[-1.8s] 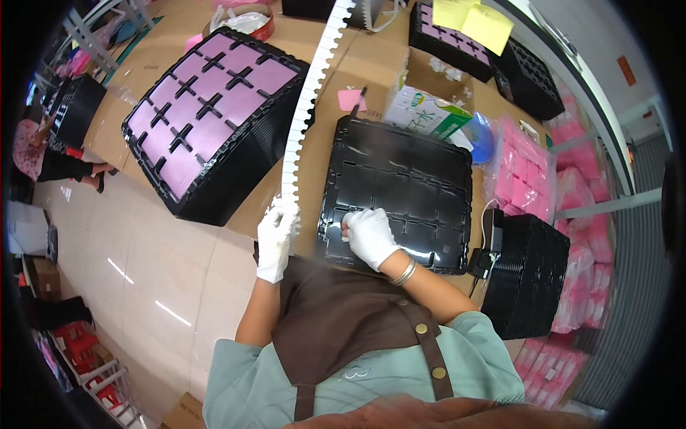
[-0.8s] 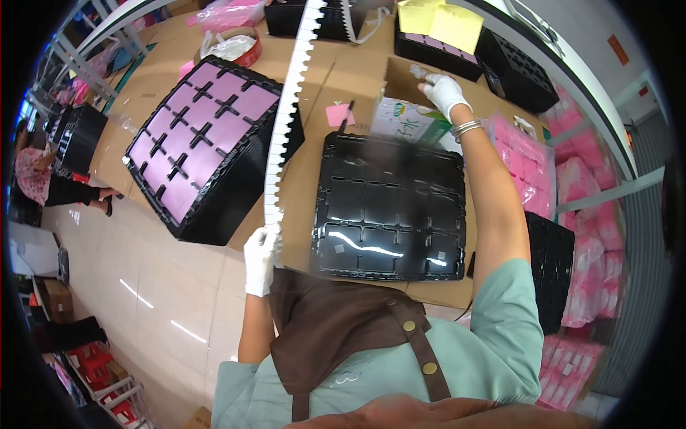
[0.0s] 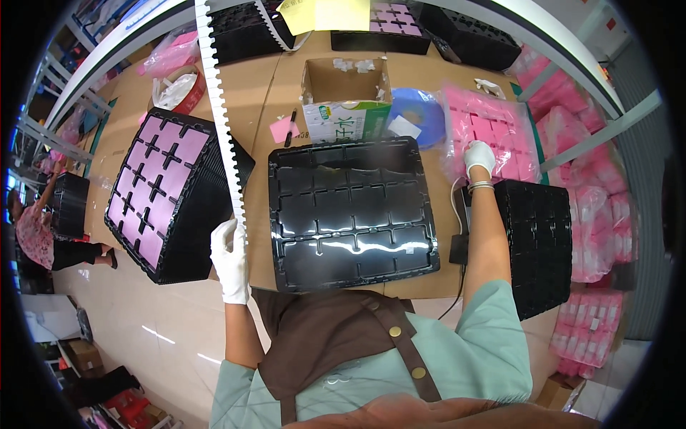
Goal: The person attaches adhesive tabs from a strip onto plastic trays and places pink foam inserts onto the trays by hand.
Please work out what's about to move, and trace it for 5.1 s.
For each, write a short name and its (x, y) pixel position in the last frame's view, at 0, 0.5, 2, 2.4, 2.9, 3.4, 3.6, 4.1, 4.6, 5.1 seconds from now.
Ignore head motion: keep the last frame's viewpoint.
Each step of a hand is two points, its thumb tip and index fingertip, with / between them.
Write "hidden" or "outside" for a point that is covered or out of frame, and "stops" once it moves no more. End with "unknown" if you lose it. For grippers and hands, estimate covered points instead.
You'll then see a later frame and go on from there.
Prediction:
pink foam insert sheet: (489, 134) (492, 139) (347, 215) (343, 203) (349, 212) stops
left hand: (240, 231)/(234, 223) (396, 156)/(406, 173) (284, 199)/(287, 183) (280, 203)/(273, 181) (295, 234)/(269, 213) (299, 251)/(274, 224) (298, 251)/(272, 226) (289, 259)/(269, 238) (281, 231)/(272, 213) (317, 196)/(298, 171)
right hand: (469, 150)/(470, 149) (505, 122)/(505, 116) (406, 182)/(402, 168) (415, 178)/(406, 156) (412, 204)/(426, 182) (414, 208)/(431, 179) (414, 205)/(431, 180) (428, 219)/(441, 197) (447, 182)/(450, 172) (405, 149)/(401, 146)

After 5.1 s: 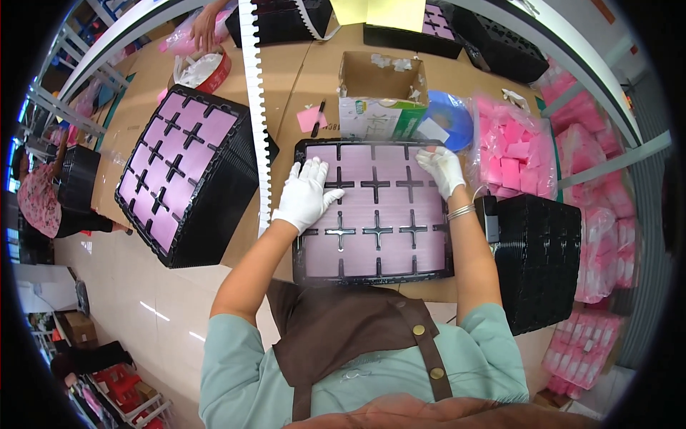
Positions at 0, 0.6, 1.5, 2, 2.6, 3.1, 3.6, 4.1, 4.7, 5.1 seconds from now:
pink foam insert sheet: (376, 208) (376, 208) (376, 206) (316, 195) (170, 157) stops
black plastic tray: (376, 209) (376, 209) (376, 208) (316, 195) (172, 159) stops
left hand: (341, 190)/(323, 163) (325, 251)/(316, 223) (305, 250)/(294, 243) (236, 279)/(221, 268) (152, 233)/(150, 236) (157, 231)/(156, 237) stops
right hand: (430, 152)/(426, 148) (446, 202)/(440, 199) (458, 214)/(457, 231) (481, 222)/(467, 225) (487, 368)/(483, 355) (449, 328)/(447, 318) (375, 311)/(378, 300) (340, 314)/(345, 305) (328, 321)/(333, 310) (331, 320)/(335, 310)

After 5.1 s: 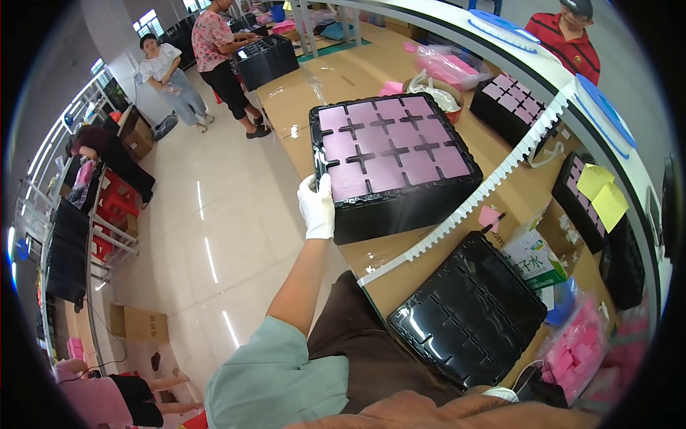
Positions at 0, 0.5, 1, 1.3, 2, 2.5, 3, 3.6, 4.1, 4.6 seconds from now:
left hand: (325, 176)/(315, 178) (327, 175)/(318, 177) (331, 181)/(316, 172) (355, 192)/(347, 177) (336, 115)/(339, 123) (336, 193)/(331, 180) (333, 205)/(330, 196) (332, 206)/(329, 197) (333, 204)/(329, 195) (405, 294)/(406, 287)
right hand: (458, 367)/(454, 362) (462, 373)/(458, 365) (457, 242)/(457, 244) (450, 160)/(458, 164) (423, 108)/(433, 117) (451, 182)/(455, 185) (415, 268)/(423, 268) (408, 273)/(413, 272) (403, 277)/(407, 277) (385, 332)/(387, 328)

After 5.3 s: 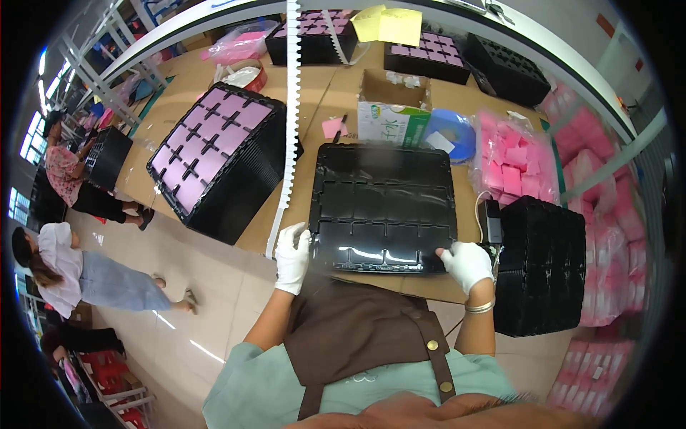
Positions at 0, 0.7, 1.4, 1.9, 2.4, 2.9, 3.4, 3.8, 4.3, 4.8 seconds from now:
white adhesive tab strip: (292, 134) (292, 134) (292, 134) (299, 119) (300, 112) (295, 126) (291, 103) (290, 118) (296, 120) (294, 124)
small white adhesive tab: hidden hidden hidden hidden hidden hidden hidden (297, 215) (343, 166) (341, 169)
left hand: (306, 234)/(301, 226) (281, 191)/(276, 188) (351, 186)/(345, 181) (292, 188)/(291, 193) (288, 245)/(289, 247) (270, 285)/(269, 285) (262, 190)/(271, 187) (278, 199)/(289, 198) (305, 204)/(308, 208) (299, 203)/(303, 205)
right hand: (435, 250)/(450, 257) (330, 232)/(332, 231) (455, 201)/(454, 196) (377, 222)/(381, 226) outside outside (297, 199)/(299, 194) (296, 216)/(300, 217) (347, 169)/(350, 165) (343, 181)/(347, 170)

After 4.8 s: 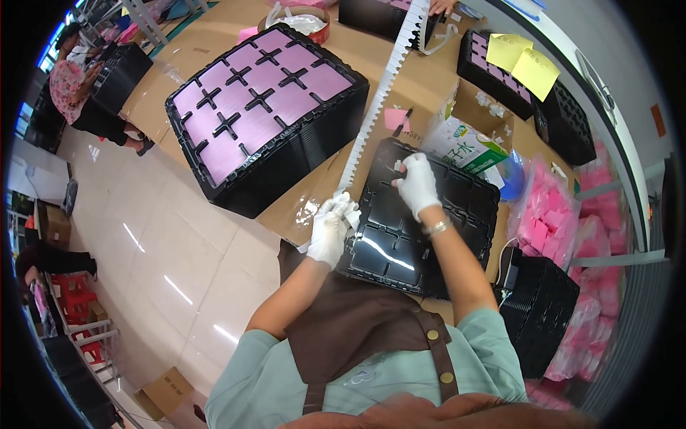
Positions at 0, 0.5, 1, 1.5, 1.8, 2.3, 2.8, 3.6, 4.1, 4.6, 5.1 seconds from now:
small white adhesive tab: hidden (367, 225) (366, 244) (371, 247) stops
small white adhesive tab: hidden hidden hidden (385, 230) (467, 202) (477, 201) stops
small white adhesive tab: hidden hidden hidden hidden hidden hidden (385, 232) (462, 276) stops
left hand: (346, 197)/(349, 200) (351, 200)/(357, 197) (340, 209)/(343, 203) (362, 204)/(370, 202) (358, 198)/(363, 197) (364, 201)/(368, 202) (376, 214)/(380, 216) (356, 218)/(358, 220) stops
right hand: (395, 182)/(403, 173) (369, 230)/(373, 228) (372, 242)/(381, 238) (386, 231)/(386, 230) (467, 203)/(466, 204) (476, 201)/(485, 202) (383, 232)/(385, 230) (467, 271)/(470, 272) (470, 270)/(468, 267) (463, 278)/(463, 275) (481, 231)/(481, 229)

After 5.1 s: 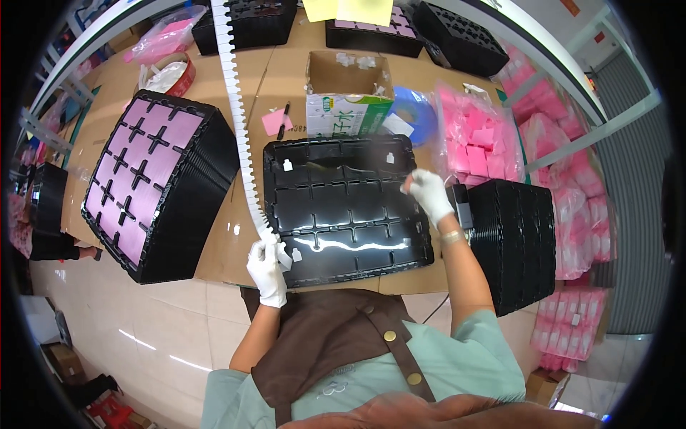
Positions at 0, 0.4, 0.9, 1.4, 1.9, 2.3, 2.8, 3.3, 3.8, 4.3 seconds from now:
white adhesive tab strip: (239, 123) (241, 125) (244, 136) (241, 134) (238, 126) (239, 139) (237, 150) (238, 155) (235, 143) (236, 111)
left hand: (271, 239)/(276, 238) (276, 242)/(280, 244) (279, 243)/(281, 247) (282, 240)/(285, 243) (287, 240)/(291, 241) (286, 239)/(289, 243) (274, 238)/(282, 238) (276, 238)/(283, 240) (257, 238)/(266, 235) (235, 263)/(227, 258)
right hand: (409, 187)/(408, 185) (396, 160)/(398, 156) (399, 159)/(398, 157) (313, 163)/(311, 162) (299, 162)/(299, 161) (310, 160)/(307, 163) (313, 251)/(312, 251) (308, 249)/(308, 247) (334, 181)/(329, 184) (392, 86)/(392, 73)

